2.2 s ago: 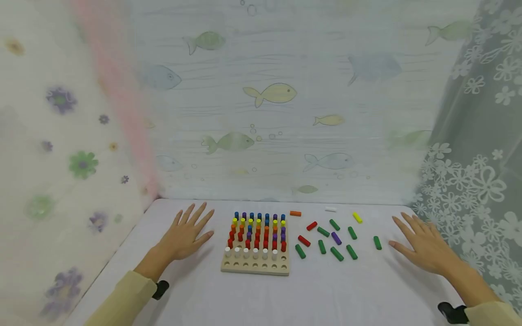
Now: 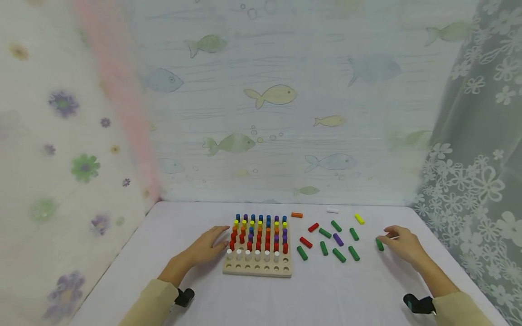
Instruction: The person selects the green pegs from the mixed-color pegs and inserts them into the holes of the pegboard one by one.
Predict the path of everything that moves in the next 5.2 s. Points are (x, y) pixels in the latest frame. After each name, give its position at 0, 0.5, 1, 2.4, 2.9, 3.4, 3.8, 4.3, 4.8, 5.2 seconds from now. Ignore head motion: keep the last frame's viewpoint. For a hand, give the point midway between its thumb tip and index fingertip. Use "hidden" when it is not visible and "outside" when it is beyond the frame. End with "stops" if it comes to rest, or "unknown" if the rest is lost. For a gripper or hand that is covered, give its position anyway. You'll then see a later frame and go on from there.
green peg: (380, 244) (380, 246) (380, 247) (373, 239) (360, 237) (345, 239) (335, 240) (324, 241) (315, 242) (310, 243)
right hand: (380, 233) (379, 239) (377, 241) (371, 236) (357, 235) (342, 236) (333, 237) (321, 238) (313, 240) (308, 242)

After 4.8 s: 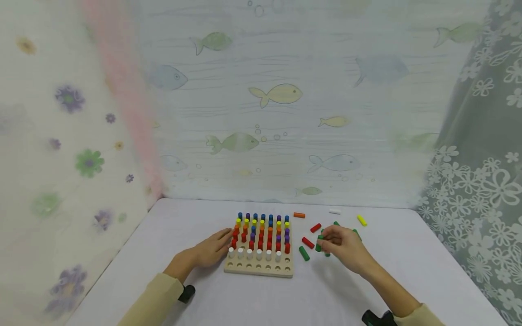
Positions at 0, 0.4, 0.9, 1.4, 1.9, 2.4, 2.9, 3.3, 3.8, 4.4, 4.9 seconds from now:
green peg: (319, 243) (313, 244) (300, 243) (293, 247) (289, 258) (283, 267) (274, 282) (266, 283) (251, 285) (240, 287) (238, 286)
left hand: (230, 238) (230, 238) (230, 239) (231, 240) (231, 245) (231, 248) (233, 255) stops
right hand: (317, 241) (311, 242) (297, 240) (290, 245) (284, 254) (277, 264) (267, 277) (258, 279) (243, 280) (234, 283) (232, 282)

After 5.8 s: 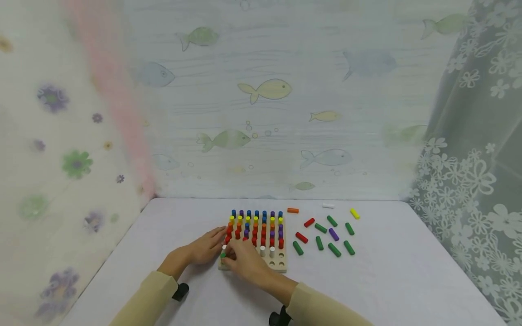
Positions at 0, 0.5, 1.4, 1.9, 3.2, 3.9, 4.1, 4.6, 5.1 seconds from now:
green peg: (223, 259) (228, 275) stops
right hand: (221, 259) (233, 263) (292, 259) (311, 248) (348, 229) (353, 229) stops

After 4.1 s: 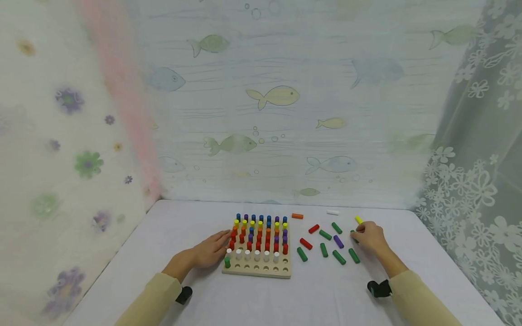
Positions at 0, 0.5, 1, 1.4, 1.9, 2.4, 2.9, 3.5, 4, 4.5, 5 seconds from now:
green peg: (354, 235) (354, 235) (355, 236) (357, 237) (352, 236) (342, 238) (334, 240) (326, 243) (319, 243) (310, 243) (299, 245)
right hand: (353, 232) (353, 233) (353, 232) (355, 232) (352, 233) (339, 235) (332, 237) (323, 239) (316, 241) (307, 242) (297, 242)

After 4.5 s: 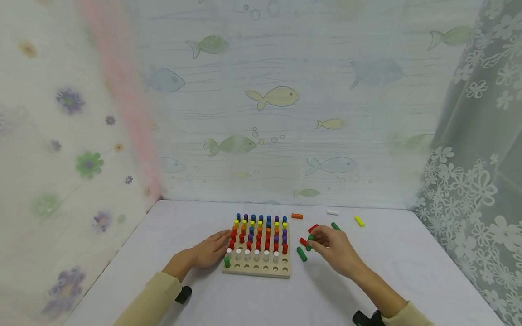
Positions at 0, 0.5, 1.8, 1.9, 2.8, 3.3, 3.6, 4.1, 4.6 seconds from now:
green peg: (310, 243) (299, 245) (275, 256) (273, 256) (256, 260) (248, 254) (244, 255) (238, 248) (236, 248)
left hand: (229, 239) (228, 239) (228, 239) (228, 240) (228, 238) (228, 233) (228, 232) (228, 227) (228, 228)
right hand: (306, 242) (296, 242) (271, 253) (269, 254) (252, 258) (243, 252) (240, 252) (234, 246) (232, 245)

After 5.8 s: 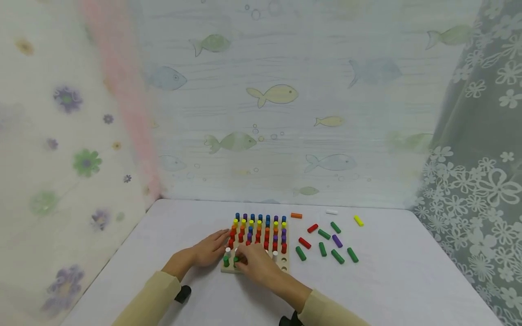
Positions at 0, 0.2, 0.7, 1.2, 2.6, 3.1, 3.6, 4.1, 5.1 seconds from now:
right hand: (232, 262) (233, 263) (250, 260) (278, 253) (331, 247) (343, 249) (349, 251) (350, 253) (346, 251)

